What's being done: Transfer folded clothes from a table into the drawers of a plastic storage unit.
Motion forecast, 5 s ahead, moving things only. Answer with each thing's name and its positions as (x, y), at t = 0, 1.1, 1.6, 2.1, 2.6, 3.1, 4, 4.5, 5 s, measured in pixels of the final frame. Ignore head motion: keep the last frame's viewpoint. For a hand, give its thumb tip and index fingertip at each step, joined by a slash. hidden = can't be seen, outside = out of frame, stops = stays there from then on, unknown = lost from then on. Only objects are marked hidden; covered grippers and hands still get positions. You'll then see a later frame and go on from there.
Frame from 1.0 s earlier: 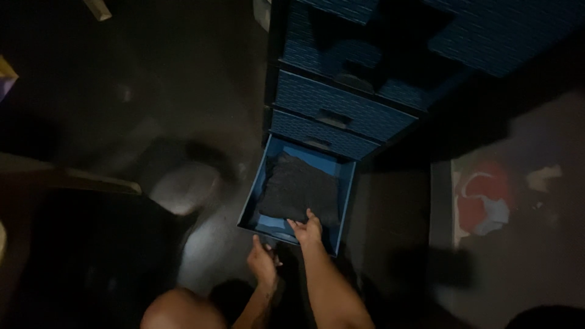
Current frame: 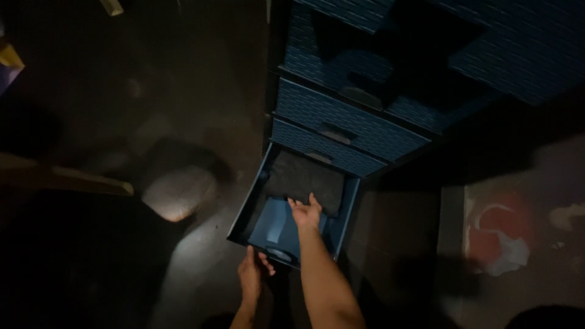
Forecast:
folded dark gray garment: (305, 182) (318, 193) stops
blue plastic drawer: (292, 212) (307, 217) stops
blue plastic drawer with red clothes: hidden (387, 86) (387, 86) (387, 86) (387, 86) (387, 86) (410, 91) (410, 84) (416, 75)
left hand: (250, 246)/(264, 256) (268, 242)/(273, 246) (347, 195)/(347, 198) outside outside (457, 169)/(465, 171) (348, 93)/(361, 103) (345, 90)/(358, 102) (351, 83)/(366, 92)
right hand: (312, 193)/(306, 188) (308, 212)/(299, 212) (449, 223)/(425, 211) outside unknown

